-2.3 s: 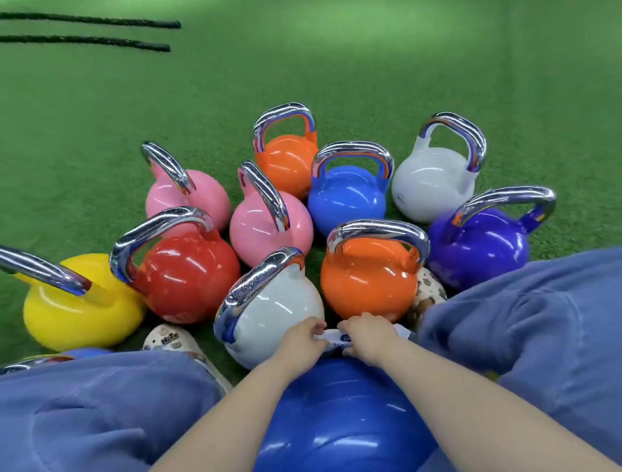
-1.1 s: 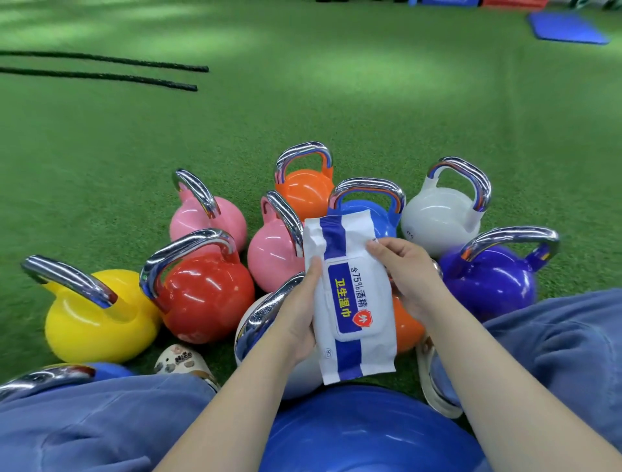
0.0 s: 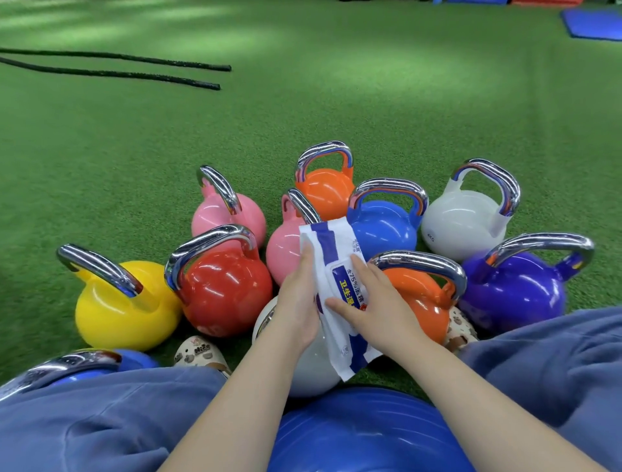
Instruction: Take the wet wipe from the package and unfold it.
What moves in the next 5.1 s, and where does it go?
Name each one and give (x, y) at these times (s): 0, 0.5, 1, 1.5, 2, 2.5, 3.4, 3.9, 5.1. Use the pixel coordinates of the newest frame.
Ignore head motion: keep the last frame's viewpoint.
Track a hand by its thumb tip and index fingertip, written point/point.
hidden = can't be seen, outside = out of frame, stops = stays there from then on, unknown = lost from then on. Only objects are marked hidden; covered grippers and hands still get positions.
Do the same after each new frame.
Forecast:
white and blue wet wipe package: (339, 295) (335, 290) (336, 297) (333, 290) (331, 295) (332, 292) (308, 278) stops
white wet wipe: hidden hidden hidden hidden hidden (344, 286) (344, 265) (377, 313) (372, 306)
left hand: (314, 242)/(346, 253) (313, 256)/(340, 264) (303, 259)/(332, 264) (308, 253)/(323, 263) (306, 262)/(322, 267) (347, 293)/(342, 273) (311, 277)/(301, 260) (317, 268)/(307, 253) (313, 261)/(269, 248)
right hand: (326, 296)/(352, 245) (334, 285)/(343, 260) (384, 284)/(369, 271) (342, 282)/(343, 291) (345, 283)/(343, 286) (351, 283)/(349, 294) (364, 245)/(360, 259) (359, 253)/(348, 255) (362, 240)/(373, 266)

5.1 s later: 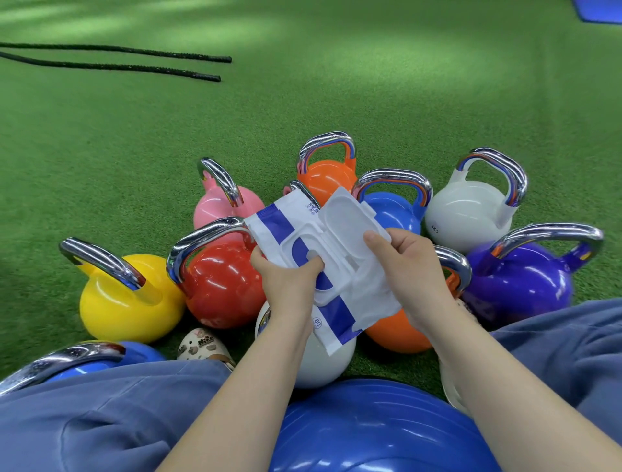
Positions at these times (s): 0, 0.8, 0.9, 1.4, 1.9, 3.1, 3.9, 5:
white and blue wet wipe package: (309, 267) (317, 258) (314, 258) (310, 265) (314, 270) (378, 308) (386, 361) (386, 361)
white wet wipe: (374, 297) (366, 274) (365, 274) (365, 282) hidden (433, 324) (406, 313) (357, 272)
left hand: (314, 253)/(270, 239) (304, 241)/(322, 240) (296, 242)/(318, 243) (255, 247)/(303, 239) (314, 249)/(324, 247) (384, 326)/(380, 307) (376, 314)/(383, 297) (351, 237)/(343, 216)
right hand: (365, 231)/(375, 257) (345, 266)/(343, 241) (338, 270)/(340, 241) (339, 281)/(330, 250) (335, 288)/(342, 243) (412, 285)/(405, 298) (385, 283)/(381, 281) (350, 255)/(330, 249)

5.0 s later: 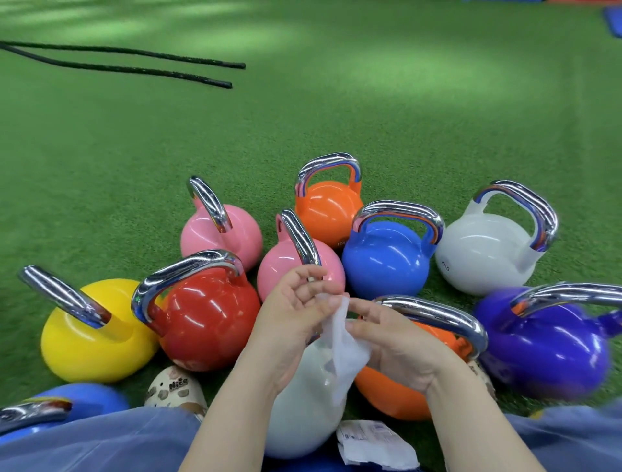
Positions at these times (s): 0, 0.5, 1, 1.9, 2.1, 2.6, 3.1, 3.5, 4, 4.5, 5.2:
white wet wipe: (342, 348) (338, 303) (329, 321) (335, 296) (336, 300) (357, 285) (395, 345) (382, 356) (340, 322) (318, 313) (334, 301)
left hand: (338, 299)/(329, 275) (334, 299)/(337, 298) (303, 281)/(307, 289) (294, 279)/(281, 255) (282, 280)/(272, 258) (268, 286)/(270, 270) (376, 324)/(368, 291) (338, 288)/(376, 335) (322, 299)/(346, 271) (318, 292)/(320, 267) (307, 291)/(301, 304)
right hand: (332, 330)/(314, 308) (341, 307)/(340, 273) (352, 284)/(373, 302) (363, 318)/(360, 285) (380, 304)/(381, 279) (442, 261)/(439, 259) (359, 283)/(364, 297) (368, 269)/(377, 287) (388, 274)/(367, 284) (346, 297)/(349, 258) (355, 291)/(371, 296)

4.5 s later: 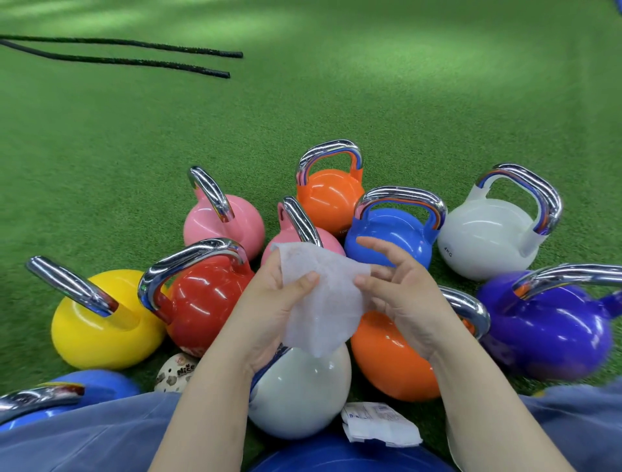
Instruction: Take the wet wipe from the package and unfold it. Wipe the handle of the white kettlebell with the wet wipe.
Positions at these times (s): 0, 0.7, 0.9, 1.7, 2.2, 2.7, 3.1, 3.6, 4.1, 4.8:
white wet wipe: (323, 295) (338, 283) (331, 310) (260, 357) (270, 358) (287, 357) (280, 343) (243, 393) (248, 393) (258, 406)
left hand: (322, 274)/(324, 251) (311, 274)/(306, 286) (297, 270)/(302, 286) (233, 336)/(235, 315) (236, 346)/(228, 343) (264, 340)/(268, 328) (282, 350)/(268, 326) (262, 388)/(252, 366) (250, 385)/(253, 372) (276, 406)/(251, 387)
right hand: (350, 279)/(352, 241) (359, 274)/(374, 277) (358, 272)/(367, 281) (291, 351)/(290, 351) (285, 348)/(300, 355) (297, 334)/(307, 354) (302, 340)/(280, 369) (266, 389)/(241, 397) (265, 398)/(237, 394) (287, 412)/(280, 405)

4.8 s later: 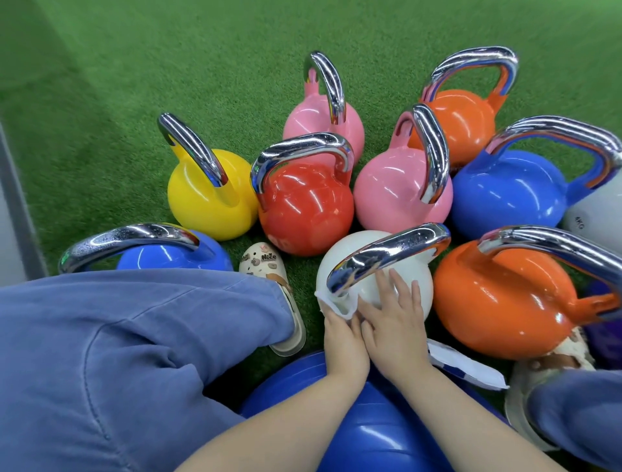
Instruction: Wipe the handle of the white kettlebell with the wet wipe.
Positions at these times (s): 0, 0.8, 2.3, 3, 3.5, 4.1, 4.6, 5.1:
white wet wipe: (337, 305) (339, 300) (355, 266) (337, 284) (337, 285) (331, 288) (344, 273) (359, 265)
left hand: (355, 310)/(333, 288) (343, 302)/(340, 288) (371, 265)/(356, 238) (316, 255)/(343, 263) (320, 251)/(342, 271) (311, 265)/(334, 274) (327, 270)/(323, 259) (342, 255)/(350, 238)
right hand: (371, 317)/(359, 311) (369, 304)/(349, 303) (378, 286)/(357, 259) (390, 301)/(365, 277) (375, 304)/(346, 283) (374, 339)/(347, 307) (365, 299)/(346, 280) (392, 312)/(367, 301)

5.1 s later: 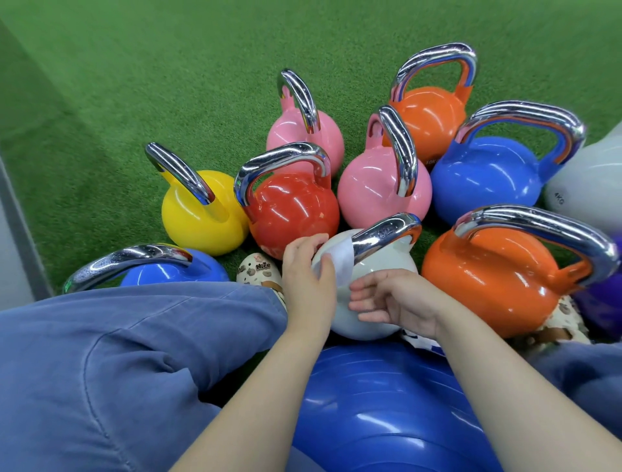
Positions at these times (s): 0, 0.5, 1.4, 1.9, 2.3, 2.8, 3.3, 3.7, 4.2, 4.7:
white wet wipe: (338, 261) (339, 271) (370, 244) (375, 242) (403, 223) (396, 226) (378, 240) (394, 226) (355, 245) (346, 249)
left hand: (321, 254)/(328, 237) (321, 259)/(319, 252) (365, 250)/(361, 224) (367, 251)/(363, 224) (378, 249)/(401, 218) (374, 248)/(383, 215) (363, 260)/(358, 230) (379, 256)/(376, 230) (334, 258)/(342, 218) (301, 246)/(320, 229)
right hand: (377, 303)/(350, 294) (383, 279)/(370, 269) (372, 271)/(368, 255) (388, 268)/(382, 250) (418, 254)/(414, 243) (424, 248)/(432, 240) (425, 233)/(430, 230) (394, 241)/(377, 250) (371, 234)/(351, 242) (338, 246)/(334, 243)

